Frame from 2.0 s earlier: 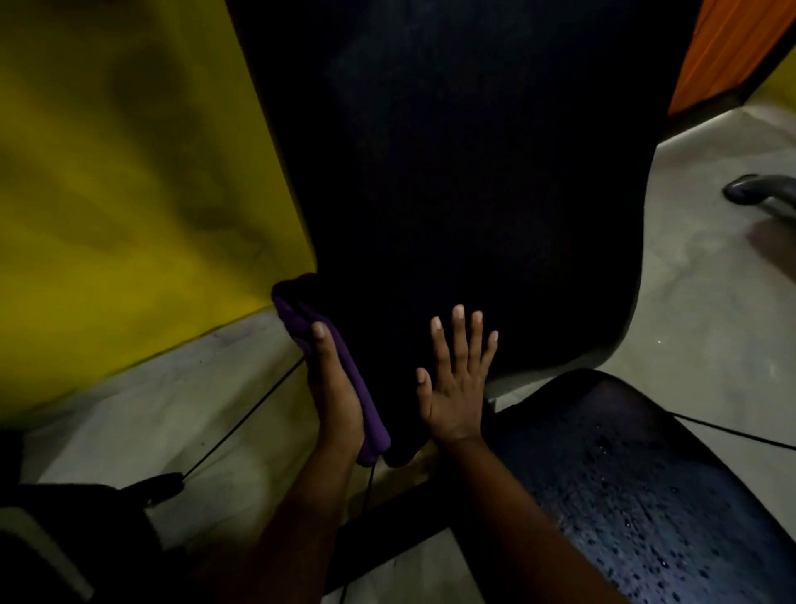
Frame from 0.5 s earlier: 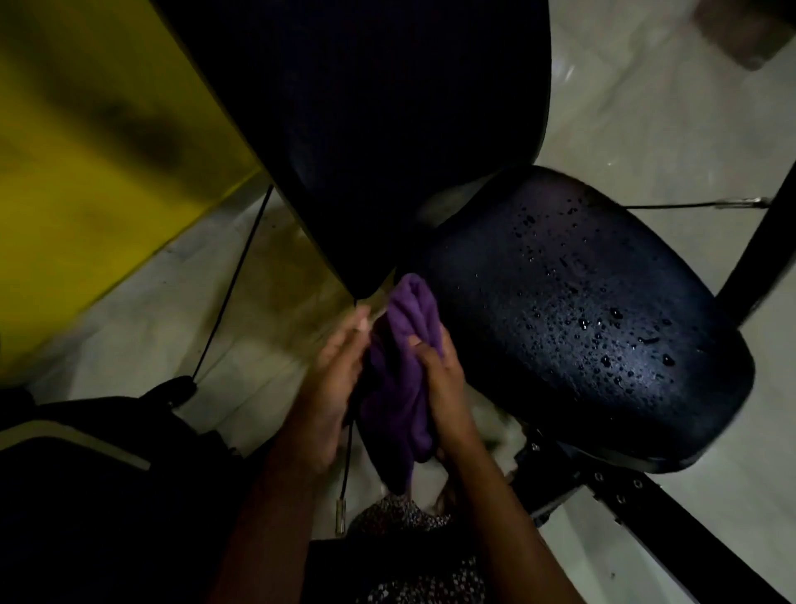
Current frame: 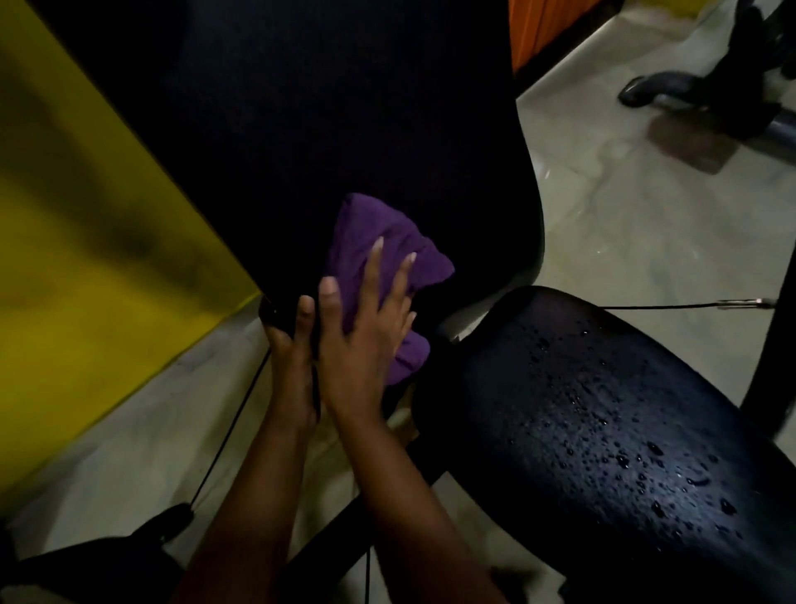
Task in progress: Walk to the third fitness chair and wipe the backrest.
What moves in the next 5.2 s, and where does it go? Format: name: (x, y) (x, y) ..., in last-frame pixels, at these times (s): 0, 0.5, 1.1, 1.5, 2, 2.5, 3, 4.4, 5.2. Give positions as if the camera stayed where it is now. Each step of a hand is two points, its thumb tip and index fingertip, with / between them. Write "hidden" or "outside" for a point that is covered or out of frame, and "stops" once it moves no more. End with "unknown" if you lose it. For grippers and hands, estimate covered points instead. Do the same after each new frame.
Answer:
purple cleaning cloth: (386, 262) (472, 281) (529, 225) (481, 179) (394, 66) outside outside hidden hidden
left hand: (325, 295)/(295, 279) (354, 291)/(283, 286) (343, 292)/(275, 290) (304, 268)/(272, 254) outside/(168, 97) outside/(176, 77) unknown
right hand: (333, 280)/(393, 234) (454, 285)/(481, 290) (491, 237)/(534, 229) (440, 191)/(476, 173) (346, 130)/outside (247, 7)/outside outside unknown

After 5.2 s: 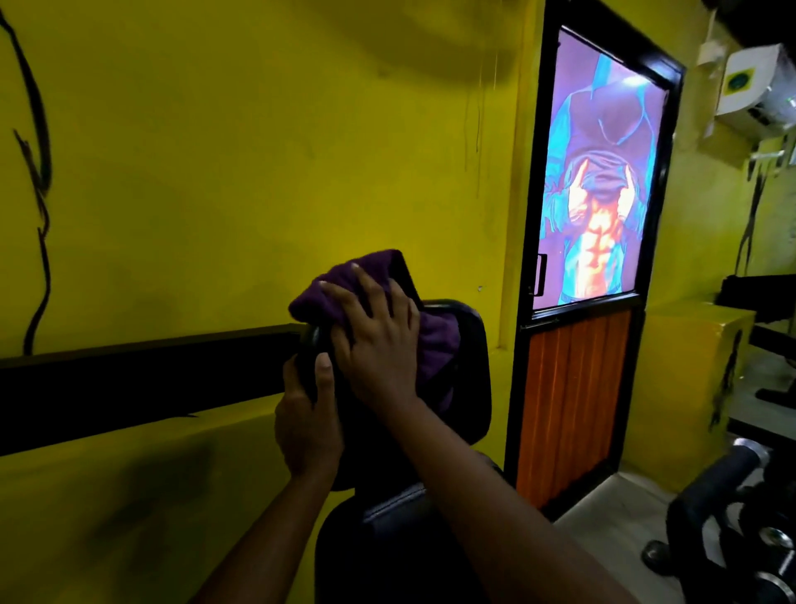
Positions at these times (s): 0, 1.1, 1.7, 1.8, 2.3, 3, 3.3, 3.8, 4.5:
purple cleaning cloth: (386, 305) (472, 368) (458, 445) (441, 446) (385, 430) (353, 378) (431, 345) (466, 463) outside
left hand: (325, 359)/(303, 345) (333, 363)/(307, 350) (333, 360)/(300, 349) (333, 360)/(300, 349) (310, 351)/(327, 353) (264, 376)/(304, 366) (326, 359)/(312, 360) (339, 399)/(327, 399) outside
right hand: (327, 324)/(325, 282) (484, 324)/(486, 320) (450, 422)/(491, 410) (420, 433)/(465, 414) (369, 432)/(396, 370) (311, 385)/(326, 335) (404, 316)/(424, 290) (476, 414)/(492, 378) outside

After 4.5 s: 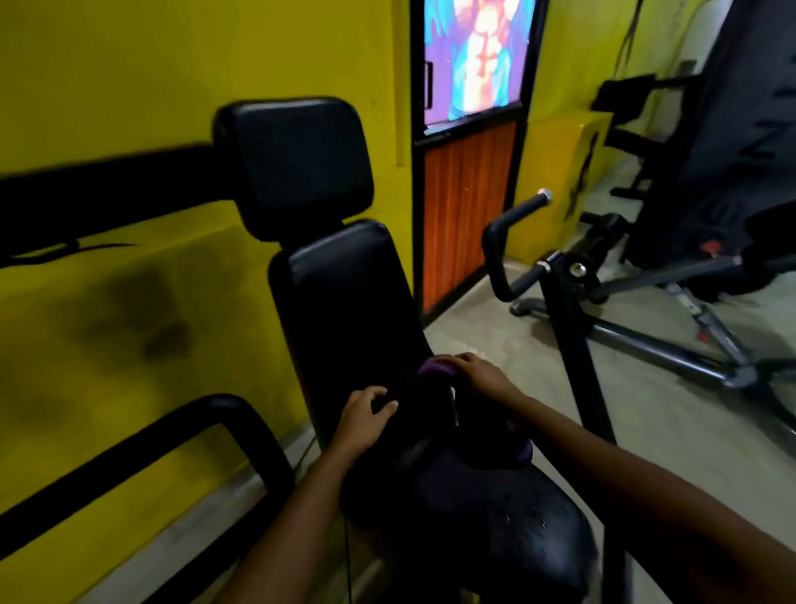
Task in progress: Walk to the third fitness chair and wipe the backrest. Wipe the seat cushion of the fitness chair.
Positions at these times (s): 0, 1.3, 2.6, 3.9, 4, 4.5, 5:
purple cleaning cloth: (470, 411) (470, 461) (446, 455) (539, 480) (548, 488) (574, 532) (551, 525)
left hand: (397, 403)/(388, 393) (412, 516)/(393, 526) (445, 472)/(426, 464) (482, 489)/(462, 472) (492, 495)/(474, 477) (513, 515)/(497, 494) (512, 512)/(495, 496)
right hand: (458, 384)/(439, 357) (454, 456)/(444, 440) (422, 460)/(418, 444) (520, 464)/(519, 448) (528, 470)/(527, 455) (563, 529)/(571, 506) (524, 499)/(517, 474)

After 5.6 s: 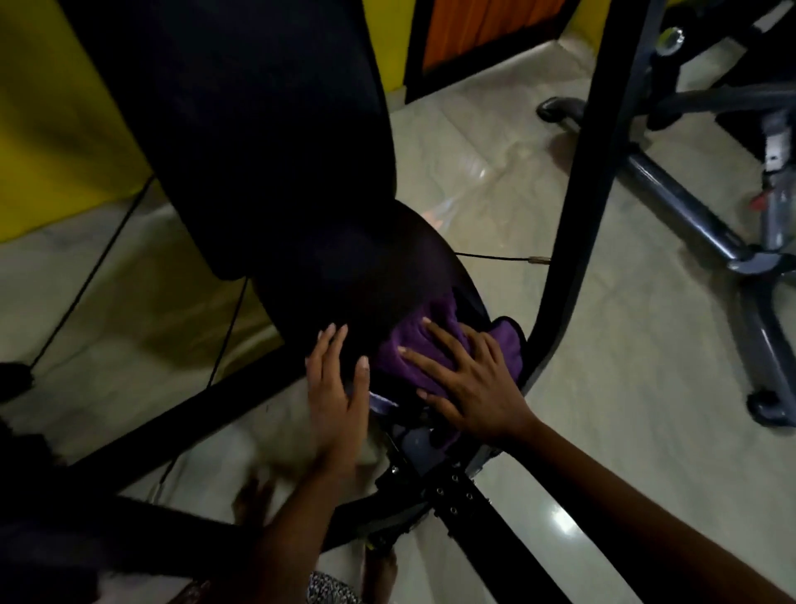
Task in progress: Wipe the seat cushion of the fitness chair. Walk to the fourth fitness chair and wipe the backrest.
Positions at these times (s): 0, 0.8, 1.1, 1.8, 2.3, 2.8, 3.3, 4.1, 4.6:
purple cleaning cloth: (442, 351) (316, 293) (292, 253) (375, 225) (379, 290) (437, 429) outside hidden hidden
left hand: (359, 357)/(339, 332) (258, 347)/(289, 343) (270, 304)/(276, 321) (269, 305)/(273, 319) (272, 308)/(284, 321) (290, 400)/(287, 390) outside unknown
right hand: (418, 394)/(402, 346) (272, 346)/(270, 330) (257, 272)/(249, 257) (344, 220)/(337, 199) (350, 316)/(325, 283) (419, 428)/(383, 380) outside unknown

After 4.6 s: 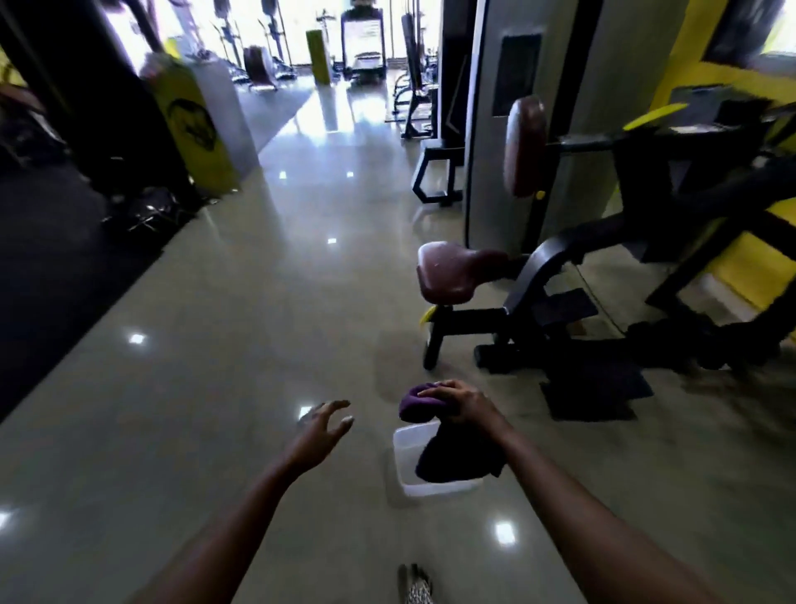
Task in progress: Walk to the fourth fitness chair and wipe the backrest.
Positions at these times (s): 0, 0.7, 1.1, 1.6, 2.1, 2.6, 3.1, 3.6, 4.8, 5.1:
purple cleaning cloth: (448, 433) (349, 249) (361, 215) (411, 186) (443, 170) (486, 119) (502, 117) (521, 175) (522, 105) (521, 145)
left hand: (347, 415)/(345, 402) (293, 243)/(293, 240) (320, 196)/(326, 195) (403, 158)/(411, 161) (467, 142)/(481, 144) (517, 98)/(537, 97) (500, 84)/(538, 101) (499, 105)/(538, 112) (489, 105)/(533, 111) (495, 120)/(533, 110)
right hand: (433, 412)/(421, 386) (344, 239)/(337, 230) (359, 204)/(363, 202) (417, 179)/(428, 172) (448, 161)/(458, 166) (491, 109)/(492, 109) (502, 100)/(507, 120) (521, 162)/(529, 182) (528, 90)/(547, 94) (543, 124)/(543, 125)

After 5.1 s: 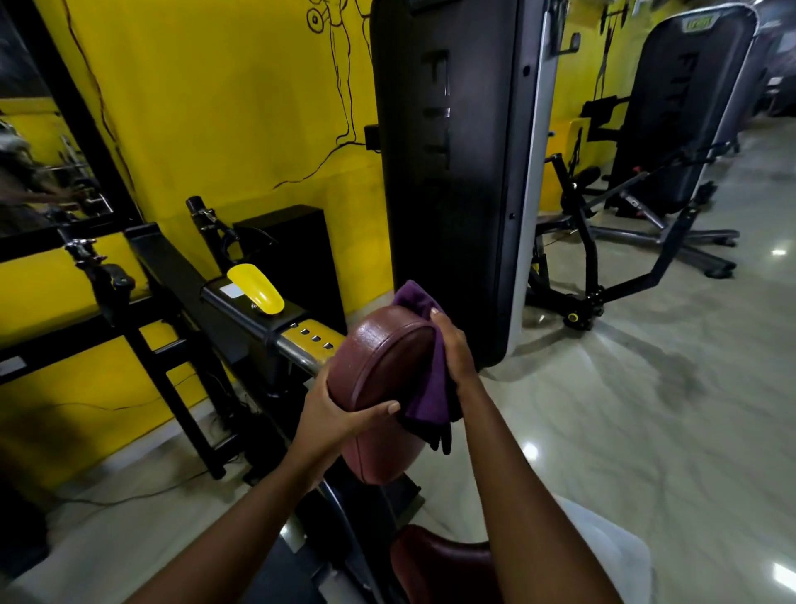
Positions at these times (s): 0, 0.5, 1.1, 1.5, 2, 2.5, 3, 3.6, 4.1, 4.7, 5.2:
purple cleaning cloth: (429, 367) (426, 430) (422, 520) outside (266, 574) (342, 369) (342, 365) (391, 484) (365, 483) (346, 376) (365, 545)
left hand: (406, 413)/(363, 344) (397, 412)/(360, 353) (382, 436)/(343, 382) (313, 597)/(335, 526) (221, 519)/(239, 487) (347, 314)/(314, 325) (357, 310)/(336, 323) (329, 469)/(357, 442) (323, 440)/(326, 442) (350, 339)/(324, 348) (328, 480)/(322, 474)

